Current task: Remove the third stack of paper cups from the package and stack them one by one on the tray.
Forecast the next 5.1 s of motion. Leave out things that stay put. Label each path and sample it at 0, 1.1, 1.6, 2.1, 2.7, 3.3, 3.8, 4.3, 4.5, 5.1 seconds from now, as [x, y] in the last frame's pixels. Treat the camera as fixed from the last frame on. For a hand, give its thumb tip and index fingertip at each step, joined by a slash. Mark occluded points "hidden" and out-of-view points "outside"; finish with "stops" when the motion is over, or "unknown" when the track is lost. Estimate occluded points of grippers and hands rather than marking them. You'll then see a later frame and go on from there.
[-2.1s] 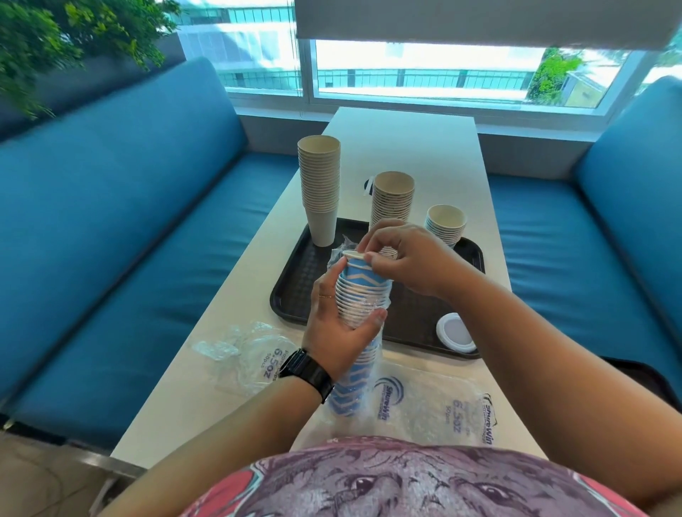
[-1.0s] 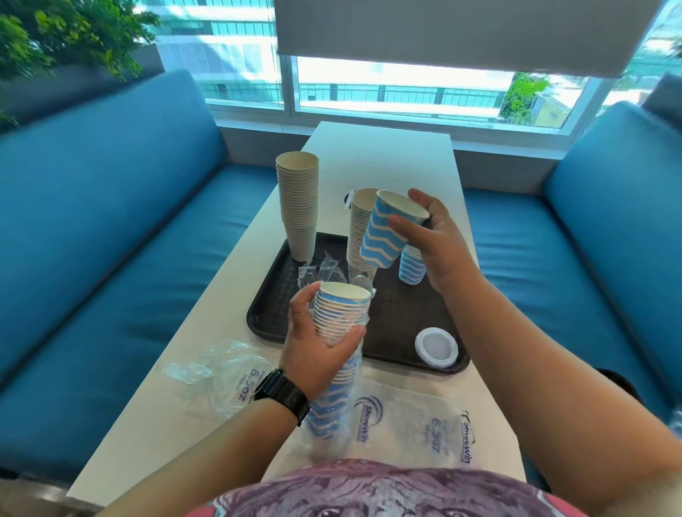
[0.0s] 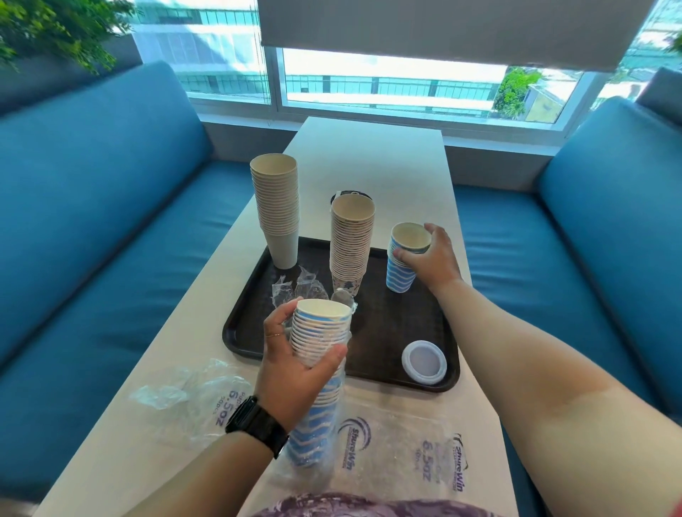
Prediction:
blue zigzag paper cup: [322, 317] [310, 331] [303, 331] [303, 307] [323, 298] [384, 245] [423, 214] [407, 243] stops
right hand: [395, 250]/[426, 224] [305, 320]/[306, 307] [303, 323]/[307, 328] [312, 268]/[314, 275] [308, 292]/[341, 248] [369, 247]/[406, 206] [407, 218]/[436, 199] [391, 259]/[419, 229] [396, 252]/[425, 221] [334, 288]/[328, 287]

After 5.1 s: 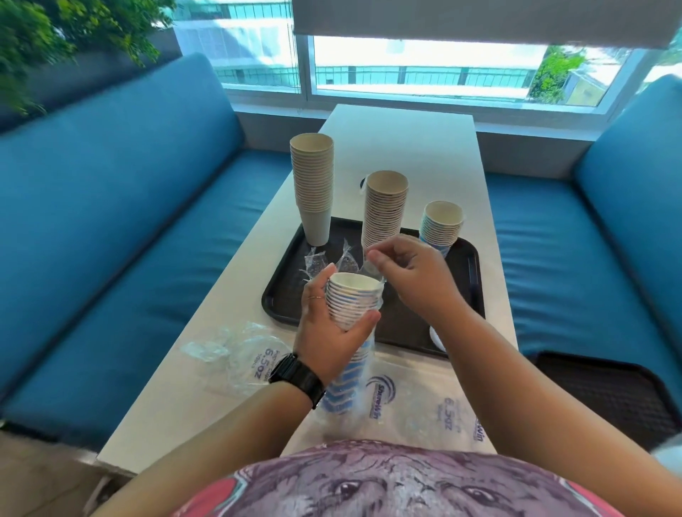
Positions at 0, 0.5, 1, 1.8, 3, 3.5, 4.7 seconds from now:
blue zigzag paper cup: [354, 289] [347, 292] [345, 283] [361, 267] [448, 199] [442, 218] [442, 218]
right hand: [371, 253]/[365, 252] [347, 290]/[348, 297] [352, 272]/[349, 280] [356, 266]/[368, 248] [432, 202]/[467, 173] [431, 217]/[462, 194] [343, 285]/[346, 291]

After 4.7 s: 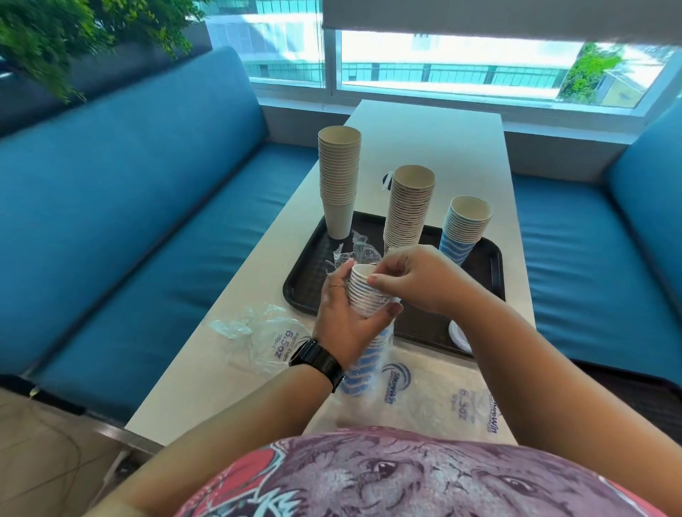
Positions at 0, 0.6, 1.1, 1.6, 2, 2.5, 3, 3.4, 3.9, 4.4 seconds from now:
blue zigzag paper cup: [373, 279] [377, 268] [380, 263] [392, 244] [472, 175] [487, 184] [474, 209] stops
right hand: [368, 275]/[370, 281] [376, 254]/[375, 261] [374, 245]/[384, 237] [394, 238]/[404, 223] [463, 168]/[482, 155] [471, 181]/[507, 159] [459, 209]/[490, 196] [457, 200]/[457, 197] [367, 266]/[365, 267] [360, 279]/[366, 287]

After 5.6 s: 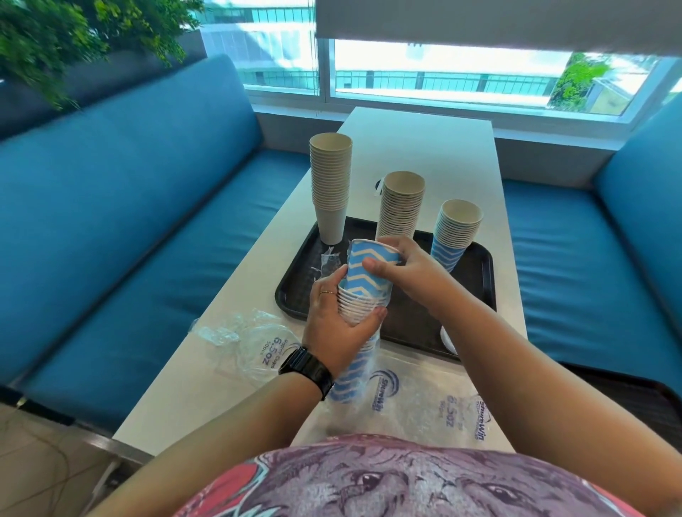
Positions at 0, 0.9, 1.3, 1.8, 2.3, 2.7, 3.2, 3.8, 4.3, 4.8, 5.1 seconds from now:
blue zigzag paper cup: [371, 271] [477, 176] [465, 195] [461, 216] [461, 216] [461, 216] [461, 216] [461, 216] [461, 216] hidden hidden
blue zigzag paper cup: hidden [367, 292] [367, 291] [367, 292] [367, 293] [362, 292] [359, 293] [360, 295] [374, 263] [463, 180] [464, 192]
left hand: [382, 308]/[344, 266] [386, 311]/[350, 264] [384, 311]/[350, 264] [386, 310]/[348, 265] [384, 311]/[348, 265] [381, 312]/[343, 264] [388, 328]/[335, 271] [383, 332]/[340, 283] [386, 332]/[346, 284] [389, 327]/[347, 280] [390, 326]/[347, 279]
right hand: [359, 262]/[373, 243] [459, 177]/[491, 148] [447, 200]/[476, 176] [438, 224]/[476, 195] [424, 214]/[426, 209] [349, 294]/[356, 297] [349, 294]/[366, 311] [355, 291]/[364, 303] [382, 233]/[378, 239] [470, 152]/[470, 156] [466, 173]/[470, 178]

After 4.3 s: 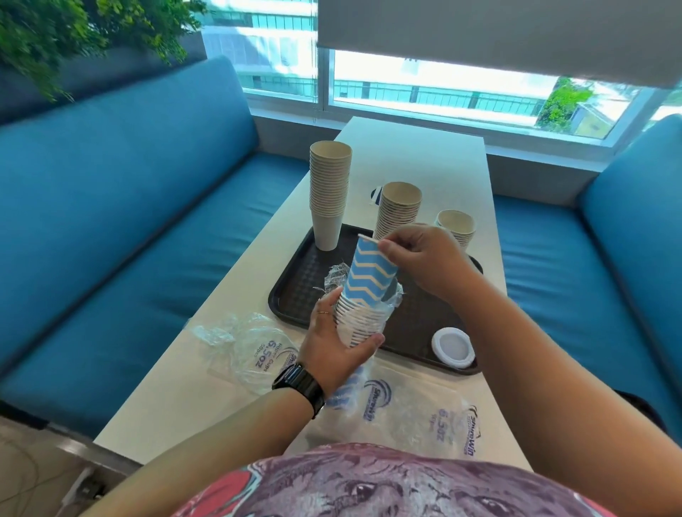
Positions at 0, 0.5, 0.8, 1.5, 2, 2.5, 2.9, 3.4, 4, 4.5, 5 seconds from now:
stack of blue zigzag paper cups in plastic sleeve: [353, 349] [357, 343] [359, 341] [359, 340] [362, 343] [373, 349] [378, 348] [378, 344] [384, 347] [387, 339] [387, 335]
blue zigzag paper cup: [372, 271] [460, 194] [460, 205] [457, 223] [463, 225] [463, 225] [463, 225] [463, 225] [463, 225] hidden hidden
blue zigzag paper cup: hidden [368, 301] [369, 298] [368, 298] [374, 304] [385, 309] [392, 307] [395, 299] [415, 276] [476, 186] [463, 216]
left hand: [381, 339]/[342, 290] [384, 334]/[343, 286] [385, 333]/[343, 285] [386, 333]/[344, 283] [389, 338]/[346, 287] [400, 338]/[353, 287] [405, 336]/[360, 285] [409, 335]/[367, 288] [410, 339]/[380, 287] [411, 332]/[381, 277] [413, 330]/[382, 276]
right hand: [381, 241]/[377, 247] [467, 167]/[467, 170] [462, 186]/[466, 192] [456, 228]/[454, 215] [382, 271]/[377, 267] [377, 303]/[374, 303] [387, 308]/[380, 303] [397, 294]/[392, 298] [421, 256]/[408, 244] [485, 177]/[477, 167] [468, 230]/[457, 220]

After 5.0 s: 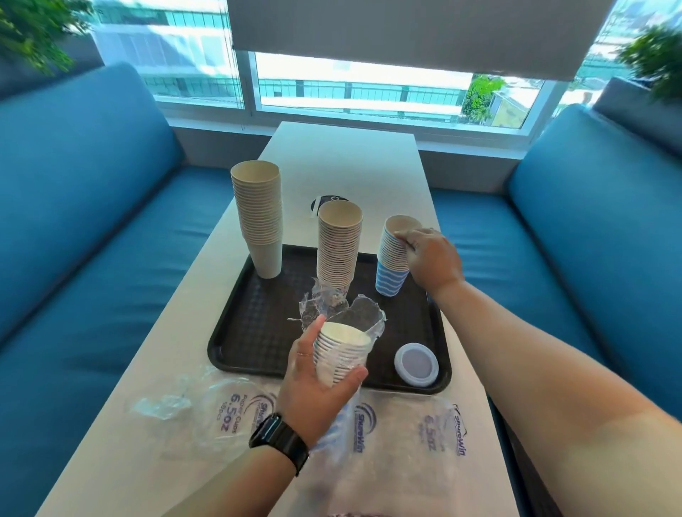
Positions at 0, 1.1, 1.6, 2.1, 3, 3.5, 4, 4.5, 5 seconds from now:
stack of blue zigzag paper cups in plastic sleeve: [336, 384] [329, 396] [332, 395] [332, 399] [331, 393] [332, 391] [332, 391] [331, 396] [328, 402]
blue zigzag paper cup: [401, 232] [400, 251] [400, 251] [400, 251] hidden hidden hidden hidden hidden
blue zigzag paper cup: [344, 340] [334, 356] [337, 355] [347, 339] [419, 198] [402, 231] [403, 236] stops
left hand: [363, 373]/[322, 315] [360, 386]/[309, 325] [359, 387]/[311, 327] [362, 389]/[324, 332] [359, 381]/[309, 322] [358, 380]/[307, 323] [357, 381]/[308, 324] [364, 389]/[306, 326] [359, 392]/[301, 330]
right hand: [408, 246]/[397, 235] [337, 349]/[334, 342] [344, 354]/[340, 352] [354, 316]/[351, 313] [425, 193]/[422, 186] [408, 236]/[400, 229] [407, 238]/[401, 226] [350, 311]/[344, 302] [333, 365]/[333, 362]

